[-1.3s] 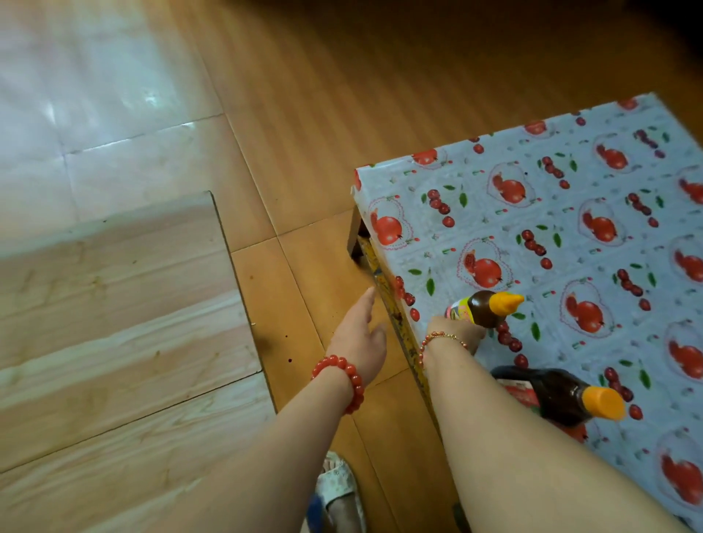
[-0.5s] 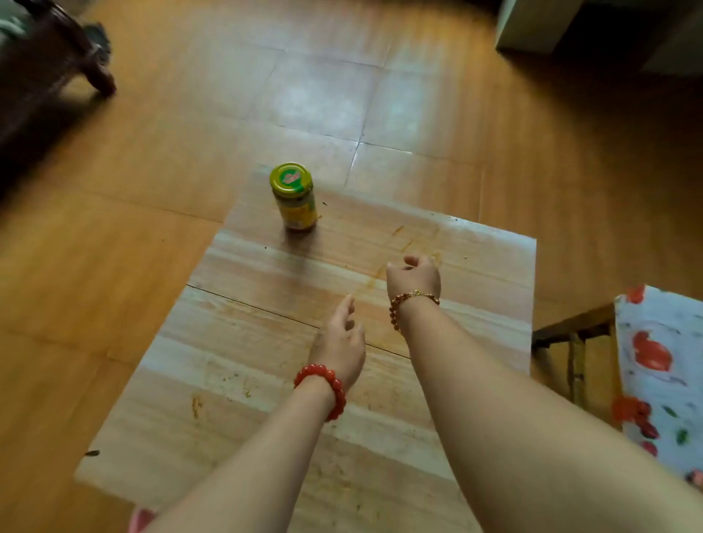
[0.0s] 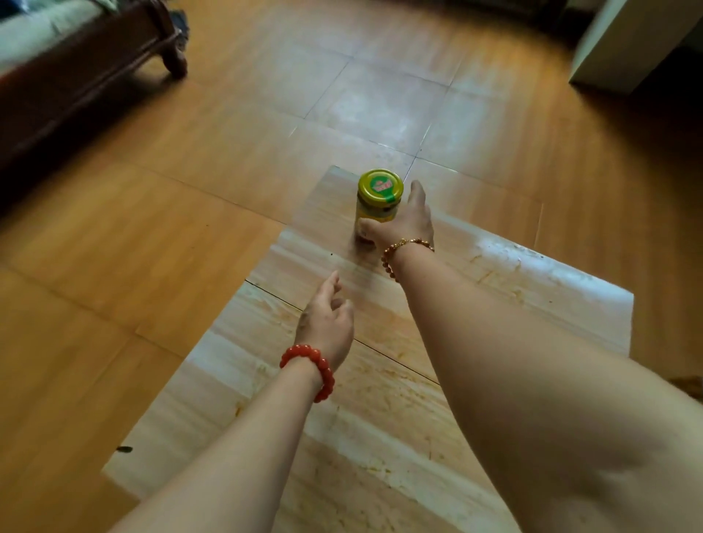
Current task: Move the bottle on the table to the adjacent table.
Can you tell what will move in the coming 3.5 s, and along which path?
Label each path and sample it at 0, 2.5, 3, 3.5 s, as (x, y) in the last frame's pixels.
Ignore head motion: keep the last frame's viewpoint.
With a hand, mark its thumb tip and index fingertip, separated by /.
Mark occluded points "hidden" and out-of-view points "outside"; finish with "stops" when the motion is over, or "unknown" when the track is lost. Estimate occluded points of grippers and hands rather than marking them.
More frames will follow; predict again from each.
jar with yellow-green lid: (377, 206) hidden hidden outside
left hand: (346, 297)/(335, 265) outside outside outside

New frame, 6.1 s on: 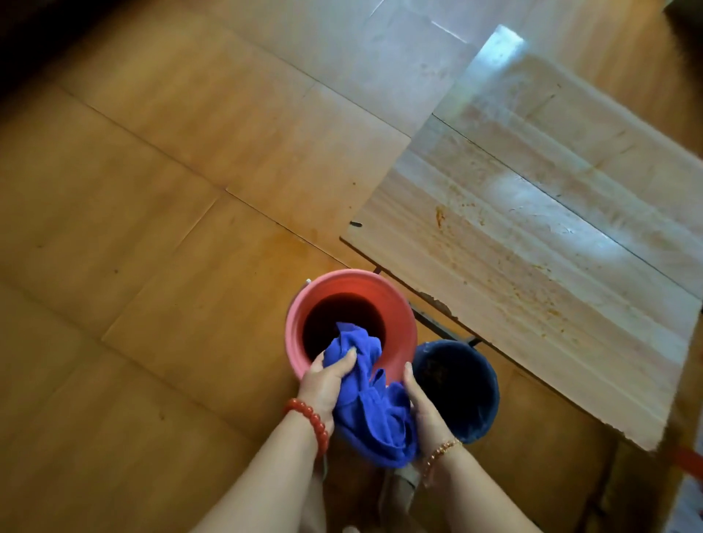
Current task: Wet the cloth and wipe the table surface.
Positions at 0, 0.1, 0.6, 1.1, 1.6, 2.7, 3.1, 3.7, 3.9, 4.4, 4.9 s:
blue cloth: (369, 398) (363, 384) (348, 330) (352, 339) (355, 346) (370, 349) (363, 335) (353, 322) (347, 316) (391, 270) (487, 211)
left hand: (359, 356)/(356, 351) (351, 338)/(353, 337) (336, 333)/(323, 326) (331, 337)/(325, 333) (325, 330)/(336, 349) (387, 357)/(370, 355) (368, 342)/(358, 349) (366, 343)/(333, 321) (348, 307)/(332, 294) (393, 242)/(390, 250) (463, 153)/(476, 142)

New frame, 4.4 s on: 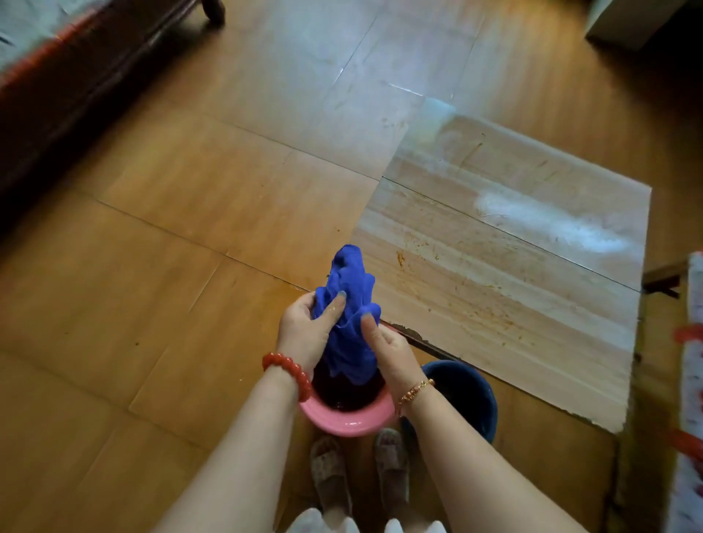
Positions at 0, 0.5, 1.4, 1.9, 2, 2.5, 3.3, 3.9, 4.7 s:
blue cloth: (349, 315) (388, 274) (350, 281) (384, 328) (399, 311) (402, 274) (424, 247) (433, 205) (463, 140)
left hand: (347, 295)/(347, 301) (360, 246)/(371, 234) (251, 186)/(285, 220) (354, 328)/(345, 313) (366, 282)/(351, 282) (366, 295)/(367, 271) (402, 259)/(400, 225) (399, 220)/(395, 196) (439, 198)/(433, 181)
right hand: (351, 315)/(338, 336) (391, 260)/(378, 262) (408, 259)/(376, 287) (443, 297)/(465, 278) (459, 283)/(467, 286) (424, 321)/(438, 296) (405, 253)/(409, 241) (406, 201)/(415, 185) (440, 136)/(450, 125)

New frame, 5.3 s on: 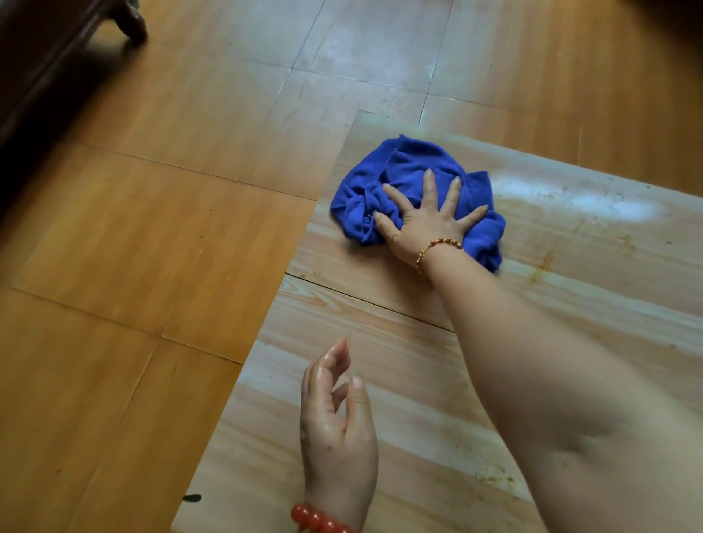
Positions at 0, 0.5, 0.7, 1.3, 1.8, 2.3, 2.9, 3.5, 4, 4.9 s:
blue cloth: (417, 198) (367, 345) (338, 443) outside hidden hidden hidden hidden hidden outside
left hand: (358, 376)/(353, 339) (327, 459)/(324, 434) outside/(277, 531) outside unknown
right hand: (374, 213)/(388, 184) (316, 377)/(332, 325) (274, 511)/(295, 418) outside unknown

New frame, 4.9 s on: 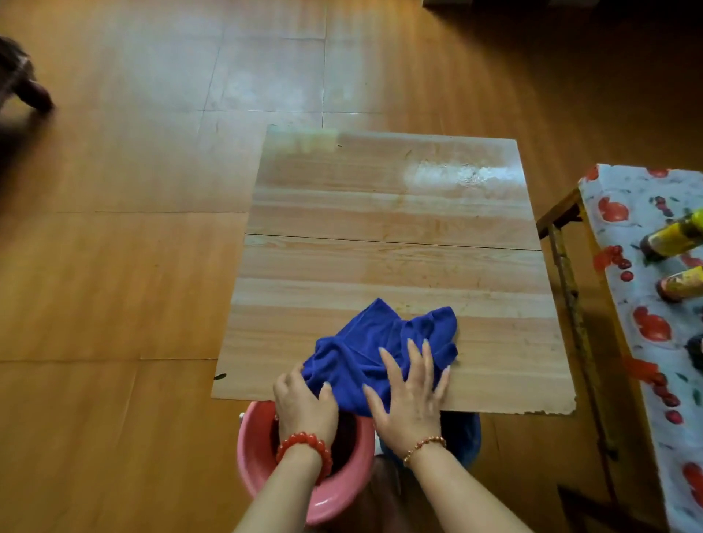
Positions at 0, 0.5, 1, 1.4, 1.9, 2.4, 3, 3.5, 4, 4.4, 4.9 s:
blue cloth: (380, 354) (394, 323) (402, 258) (405, 219) (414, 160) (416, 151) (407, 224) (393, 329) (358, 485) (409, 496) (400, 513)
left hand: (324, 383)/(304, 370) (340, 339)/(329, 319) (366, 292)/(357, 271) (380, 251)/(369, 231) (381, 213)/(378, 190) (384, 217)/(382, 199) (367, 259)/(363, 238) (341, 339)/(339, 321) (344, 438)/(337, 406) (354, 478)/(320, 434) (326, 453)/(317, 452)
right hand: (361, 394)/(377, 361) (343, 333)/(368, 311) (358, 275)/(382, 241) (366, 231)/(385, 204) (388, 165)/(402, 145) (386, 156)/(402, 136) (374, 236)/(392, 210) (355, 353)/(381, 313) (354, 445)/(351, 448) (444, 471)/(404, 426) (409, 525)/(380, 489)

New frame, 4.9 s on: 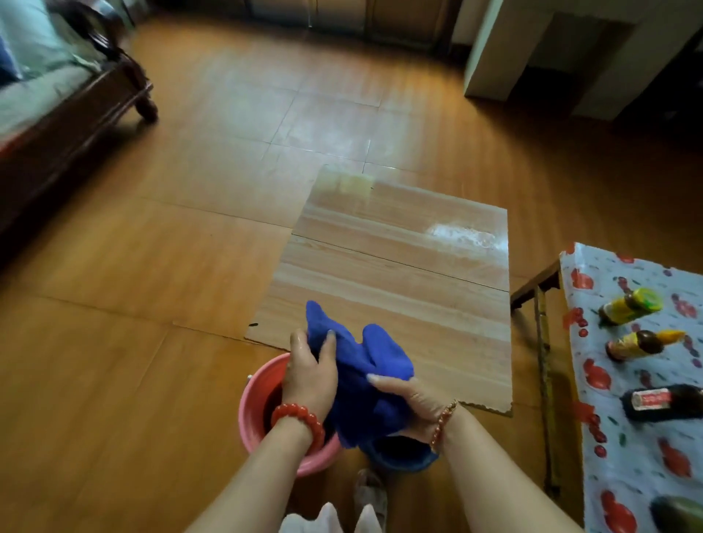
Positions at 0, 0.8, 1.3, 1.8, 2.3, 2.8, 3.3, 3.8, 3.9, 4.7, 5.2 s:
blue cloth: (361, 378) (282, 421) (287, 412) (293, 401) (286, 405) (289, 393) (292, 387) (288, 394) (286, 396) (311, 307) (360, 331)
left hand: (330, 331)/(324, 337) (273, 424)/(269, 420) (279, 426)/(278, 426) (286, 395)/(277, 388) (272, 373)/(286, 391) (272, 403)/(277, 418) (288, 404)/(290, 412) (304, 410)/(297, 394) (293, 397)/(290, 388) (269, 267)/(283, 296) (339, 282)/(328, 265)
right hand: (365, 378)/(353, 378) (285, 429)/(291, 420) (295, 425)/(297, 426) (301, 372)/(304, 379) (279, 381)/(277, 383) (265, 373)/(261, 372) (293, 361)/(289, 375) (299, 361)/(288, 373) (294, 364)/(287, 375) (370, 281)/(351, 297) (394, 286)/(384, 295)

